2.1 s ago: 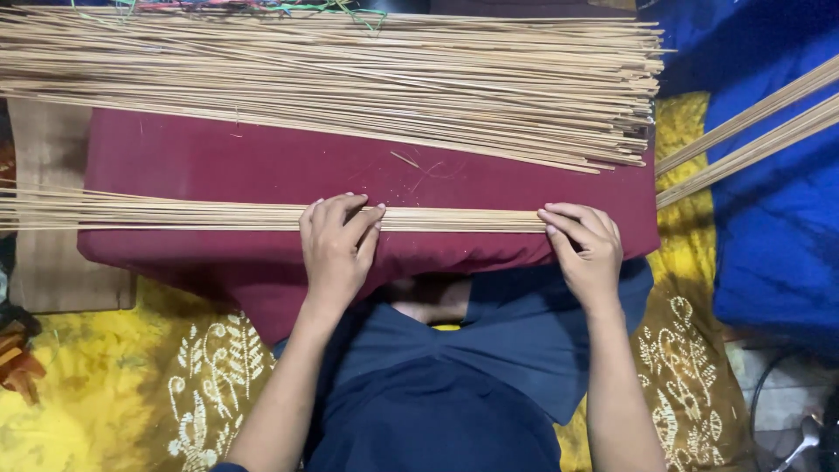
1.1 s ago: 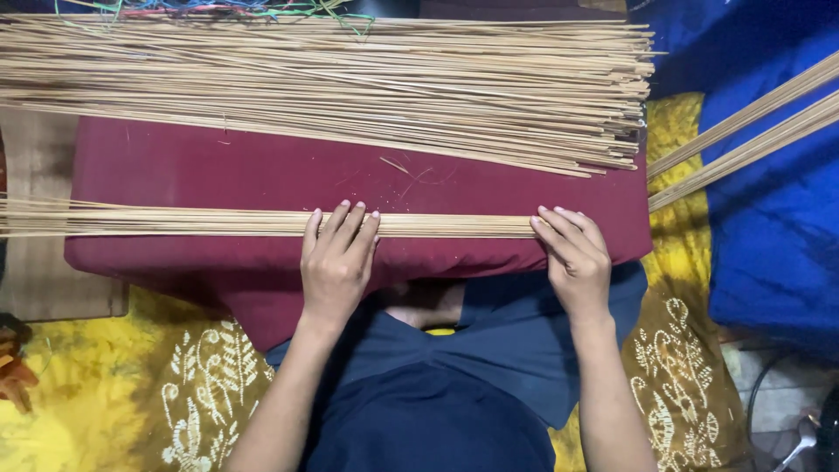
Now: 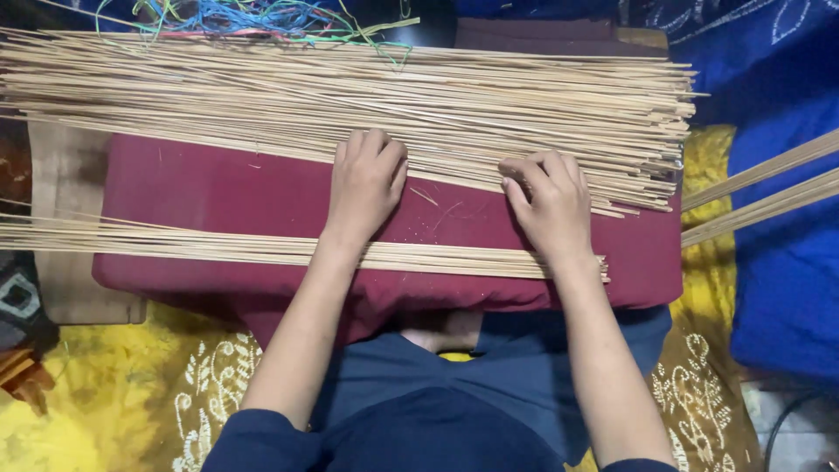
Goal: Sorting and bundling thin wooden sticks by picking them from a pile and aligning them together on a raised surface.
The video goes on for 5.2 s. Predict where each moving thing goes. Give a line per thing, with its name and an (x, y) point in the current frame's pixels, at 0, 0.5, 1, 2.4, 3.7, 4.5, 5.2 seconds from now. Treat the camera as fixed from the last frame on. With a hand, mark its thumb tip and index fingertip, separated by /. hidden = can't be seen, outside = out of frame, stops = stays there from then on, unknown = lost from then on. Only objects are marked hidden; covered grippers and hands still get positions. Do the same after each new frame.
single thin wooden stick: hidden hidden (302, 155) (251, 284) (388, 291) (291, 298) (252, 287)
left hand: (406, 162)/(404, 156) (405, 162)/(396, 164) (415, 153)/(405, 145) (437, 291)/(423, 285) (383, 289)/(368, 290) (431, 296)/(423, 294) (405, 293)/(396, 289)
right hand: (507, 181)/(503, 164) (496, 180)/(501, 168) (511, 167)/(512, 164) (471, 298)/(467, 293) (485, 294)/(476, 292) (448, 301)/(441, 301) (495, 301)/(493, 298)

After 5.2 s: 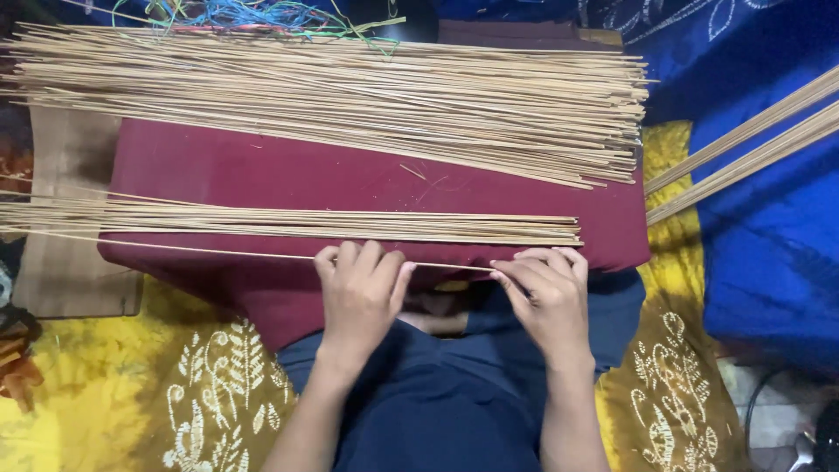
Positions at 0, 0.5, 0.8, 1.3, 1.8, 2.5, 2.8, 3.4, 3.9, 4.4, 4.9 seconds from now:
single thin wooden stick: (269, 254) (350, 274) (415, 244) (426, 257) (314, 264) (274, 270) (270, 269) (253, 278) (356, 265) (329, 266) (281, 240)
left hand: (413, 262)/(404, 258) (440, 270)/(435, 268) (352, 248)/(338, 247) (372, 256)/(355, 258) (355, 255)/(340, 261) (349, 261)/(337, 262) (342, 262)/(329, 263) (354, 256)/(343, 259) (341, 265)/(327, 269) (326, 265)/(313, 266) (350, 238)/(341, 236)
right hand: (496, 270)/(494, 266) (463, 275)/(459, 274) (523, 256)/(516, 251) (500, 267)/(494, 263) (517, 268)/(512, 263) (566, 274)/(569, 262) (560, 278)/(566, 262) (511, 284)/(500, 275) (532, 277)/(524, 272) (529, 274)/(524, 270) (544, 244)/(541, 237)

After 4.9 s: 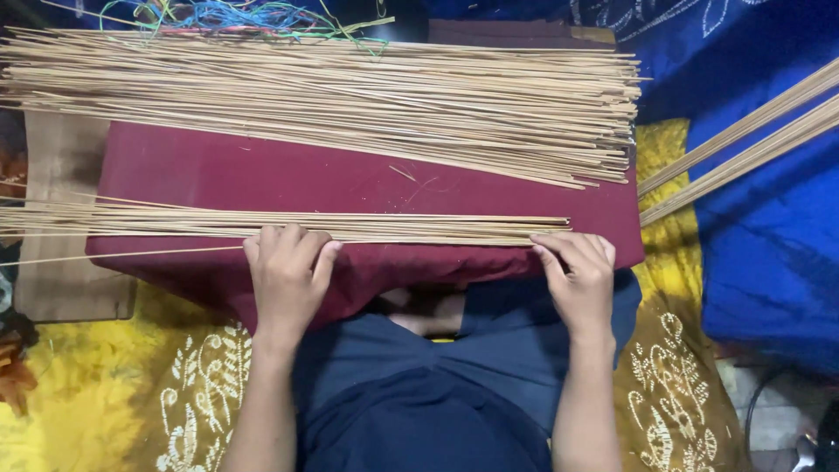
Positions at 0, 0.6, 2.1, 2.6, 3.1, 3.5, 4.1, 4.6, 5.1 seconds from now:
small bundle of thin wooden sticks: (282, 223) (290, 224) (279, 234) (279, 239) (284, 243) (277, 243) (282, 241) (287, 244) (288, 232)
left hand: (339, 243)/(330, 241) (373, 236)/(349, 212) (365, 224)/(350, 233) (379, 224)/(358, 233) (358, 235)/(343, 241) (352, 228)/(342, 244) (351, 219)/(336, 236) (389, 256)/(365, 240) (410, 240)/(381, 229)
right hand: (535, 246)/(532, 240) (529, 256)/(532, 225) (621, 216)/(566, 167) (615, 232)/(589, 196) (641, 219)/(620, 212) (580, 222)/(544, 201) (487, 261)/(498, 220) (501, 254)/(514, 235) (514, 239)/(523, 216)

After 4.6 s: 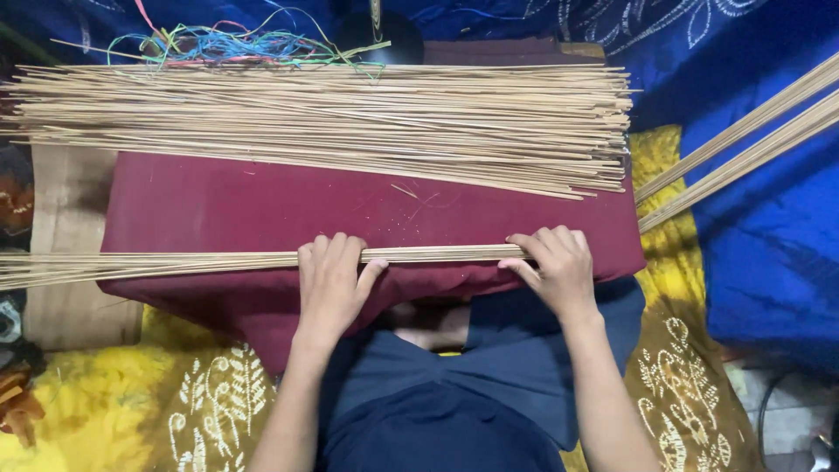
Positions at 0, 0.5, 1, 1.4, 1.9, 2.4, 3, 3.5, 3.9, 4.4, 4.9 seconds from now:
small bundle of thin wooden sticks: (286, 260) (287, 248) (291, 250) (292, 249) (290, 250) (301, 251) stops
left hand: (387, 267)/(363, 252) (407, 250)/(379, 240) (408, 249)/(382, 236) (403, 249)/(380, 235) stops
right hand: (498, 261)/(509, 241) (510, 245)/(517, 222) (521, 239)/(522, 214) (594, 232)/(603, 191) (566, 247)/(555, 212) (579, 246)/(581, 244) (566, 241)/(579, 244) (565, 235)/(573, 236) (564, 233)/(569, 235) (566, 243)/(568, 250) (578, 260)/(574, 265)

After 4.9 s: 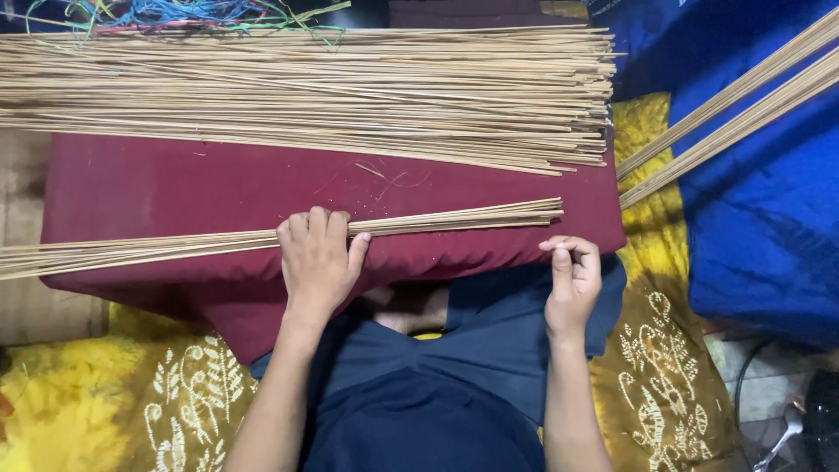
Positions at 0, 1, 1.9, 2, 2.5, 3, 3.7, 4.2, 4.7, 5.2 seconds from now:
small bundle of thin wooden sticks: (267, 239) (251, 241) (244, 237) (246, 236) (233, 230) stops
single thin wooden stick: hidden hidden hidden hidden hidden (257, 155) (250, 144) (236, 160) (226, 272) (230, 273)
left hand: (371, 235)/(345, 220) (368, 240)/(346, 223) (361, 235)/(356, 217) (363, 231)/(357, 211) (357, 161)/(352, 139) (353, 159)/(345, 156) (354, 153)/(346, 149) (320, 161)/(313, 158) (348, 257)/(336, 253) (336, 261)/(317, 257)
right hand: (559, 247)/(555, 252) (492, 230)/(486, 209) (494, 230)/(482, 210) (488, 227)/(474, 207) (467, 168)/(464, 147) (471, 169)/(468, 154) (476, 163)/(476, 155) (507, 178)/(512, 170) (454, 251)/(458, 247) (471, 259)/(467, 256)

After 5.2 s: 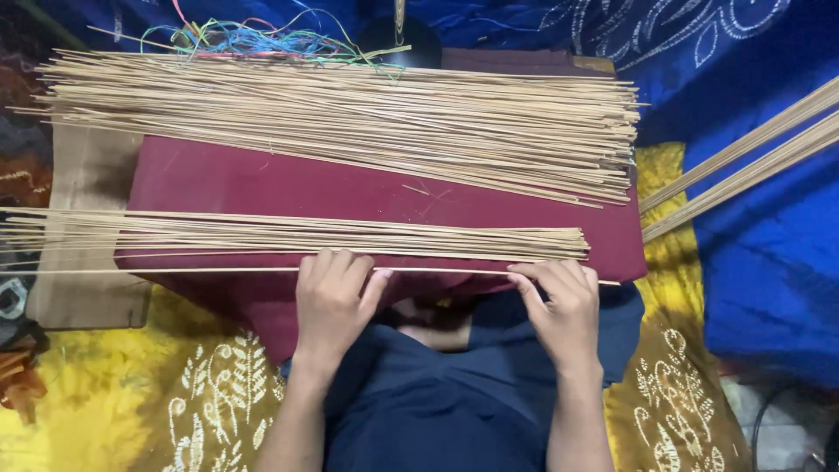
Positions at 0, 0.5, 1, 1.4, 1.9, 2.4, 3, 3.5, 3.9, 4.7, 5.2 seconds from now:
single thin wooden stick: (299, 270) (307, 274) (349, 280) (413, 265) (441, 286) (563, 289) (535, 294) (446, 291) (331, 272) (274, 280) (265, 287)
left hand: (391, 268)/(373, 263) (399, 271)/(389, 264) (421, 281)/(408, 279) (363, 267)/(355, 268) (425, 282)/(416, 280) (422, 294)/(404, 296) (427, 300)/(415, 295) (424, 289)/(413, 284) (353, 267)/(346, 265) (343, 278)/(330, 280) (363, 280)/(348, 286)
right hand: (511, 275)/(508, 272) (504, 275)/(500, 271) (478, 287)/(475, 286) (534, 273)/(530, 270) (470, 290)/(466, 287) (478, 294)/(473, 293) (455, 300)/(451, 297) (482, 286)/(484, 288) (529, 275)/(527, 274) (561, 288)/(563, 272) (518, 291)/(516, 284)

